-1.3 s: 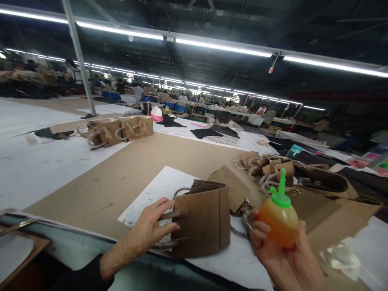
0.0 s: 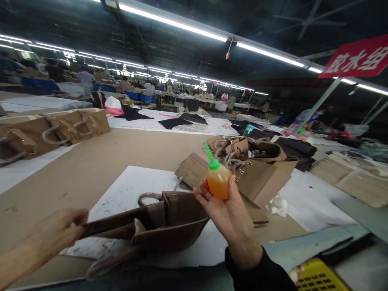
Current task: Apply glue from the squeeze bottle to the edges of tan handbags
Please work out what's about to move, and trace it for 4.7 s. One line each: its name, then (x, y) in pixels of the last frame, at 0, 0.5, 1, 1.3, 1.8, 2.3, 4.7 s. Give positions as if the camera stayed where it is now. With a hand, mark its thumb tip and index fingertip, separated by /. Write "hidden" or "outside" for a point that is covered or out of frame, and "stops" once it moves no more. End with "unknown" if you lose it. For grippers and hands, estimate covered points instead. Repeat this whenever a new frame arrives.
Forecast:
glue squeeze bottle with green nozzle: (218, 179) (209, 179) (214, 179) (211, 180) (214, 179) (217, 185) (186, 206)
tan handbag with wrapped handles: (169, 228) (165, 223) (169, 222) (166, 221) (170, 219) (173, 223) hidden
right hand: (230, 173)/(213, 175) (223, 172)/(208, 174) (225, 170)/(209, 171) (224, 170)/(208, 172) (229, 174)/(208, 174) (230, 176)/(213, 178) (192, 209)/(185, 197)

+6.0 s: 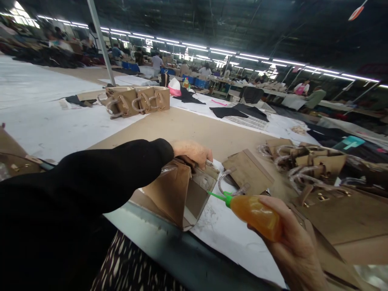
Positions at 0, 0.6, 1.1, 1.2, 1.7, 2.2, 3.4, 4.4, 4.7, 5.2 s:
glue squeeze bottle with green nozzle: (253, 215) (239, 230) (233, 235) (233, 236) (228, 238) (237, 212) (228, 215) (223, 239) (221, 251) (229, 256)
tan handbag with wrapped handles: (178, 192) (176, 193) (177, 195) (176, 196) (169, 204) (169, 185) (165, 207) stops
left hand: (202, 169)/(205, 170) (201, 170)/(205, 172) (198, 175)/(201, 177) (196, 177)/(199, 179) (189, 190)/(192, 193) (185, 165)/(189, 167) (185, 193)/(189, 193) stops
right hand: (258, 218)/(259, 201) (241, 235)/(240, 217) (231, 240)/(236, 223) (232, 240)/(237, 224) (228, 241)/(235, 225) (238, 214)/(245, 203) (228, 216)/(233, 205) (224, 240)/(227, 225) (222, 252)/(225, 233) (230, 252)/(228, 239)

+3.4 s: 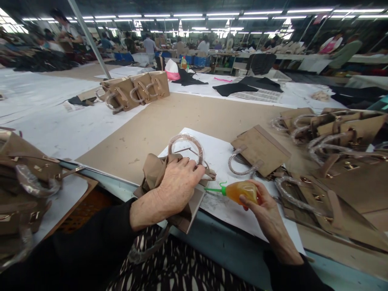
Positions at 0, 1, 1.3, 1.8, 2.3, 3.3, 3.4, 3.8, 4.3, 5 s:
glue squeeze bottle with green nozzle: (240, 192) (237, 215) (235, 225) (243, 229) (239, 235) (234, 205) (232, 203) (289, 193) (365, 226) (366, 217)
tan handbag with wrapped handles: (175, 190) (173, 193) (174, 191) (175, 192) (175, 191) (176, 180) (177, 180) (177, 180) (172, 153) (202, 174)
left hand: (193, 176)/(197, 175) (195, 176)/(198, 175) (195, 175)/(197, 175) (194, 174)/(197, 175) (194, 174)/(197, 175) (196, 163)/(198, 163) (197, 162)/(199, 162) (193, 160)/(196, 161) (183, 140)/(184, 135) (208, 205)/(218, 204)
right hand: (240, 193)/(245, 183) (238, 215)/(240, 202) (237, 227)/(238, 209) (245, 226)/(242, 215) (242, 231)/(238, 220) (230, 208)/(238, 195) (229, 205)/(237, 192) (281, 197)/(311, 183) (380, 227)/(360, 213) outside/(340, 198)

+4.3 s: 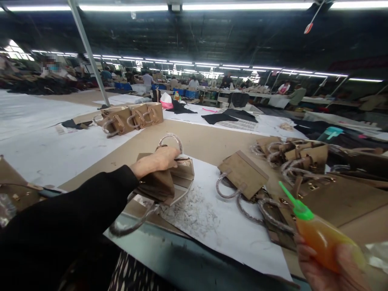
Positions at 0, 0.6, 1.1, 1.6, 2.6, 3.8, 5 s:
glue squeeze bottle with green nozzle: (323, 240) (316, 230) (221, 147) (220, 148) (232, 167) (233, 168) (250, 202)
tan handbag with wrapped handles: (165, 178) (192, 199) (182, 197) (183, 198) (187, 200) (192, 197) (160, 230)
left hand: (175, 165)/(176, 160) (198, 231)/(208, 230) (194, 243)/(199, 253) unknown
right hand: (330, 238)/(319, 229) (336, 232)/(302, 216) (235, 140)/(219, 145) (232, 141)/(215, 147) (248, 156)/(224, 159) (247, 157)/(228, 160) (245, 208)/(256, 186)

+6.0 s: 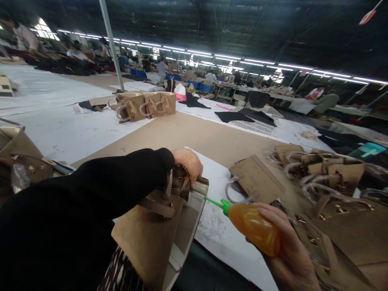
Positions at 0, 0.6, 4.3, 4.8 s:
glue squeeze bottle with green nozzle: (252, 226) (250, 223) (231, 207) (226, 213)
tan handbag with wrapped handles: (160, 228) (160, 229) (177, 177) (169, 180)
right hand: (249, 229)/(259, 212) (249, 229)/(261, 211) (228, 209)/(236, 197) (224, 214)/(230, 201)

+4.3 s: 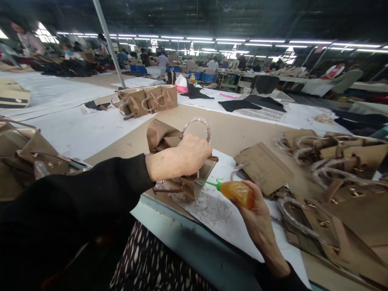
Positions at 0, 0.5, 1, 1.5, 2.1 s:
glue squeeze bottle with green nozzle: (235, 192) (231, 198) (227, 204) (228, 209) (227, 220)
tan handbag with wrapped handles: (181, 166) (173, 169) (168, 179) (165, 183) (165, 186)
left hand: (197, 161)/(200, 160) (190, 180)/(195, 176) (179, 192)/(187, 186) (176, 196)/(183, 190) (179, 195)/(183, 191)
right hand: (232, 195)/(241, 183) (228, 200)/(235, 188) (226, 205)/(232, 193) (228, 208)/(232, 198) (228, 218)/(230, 209)

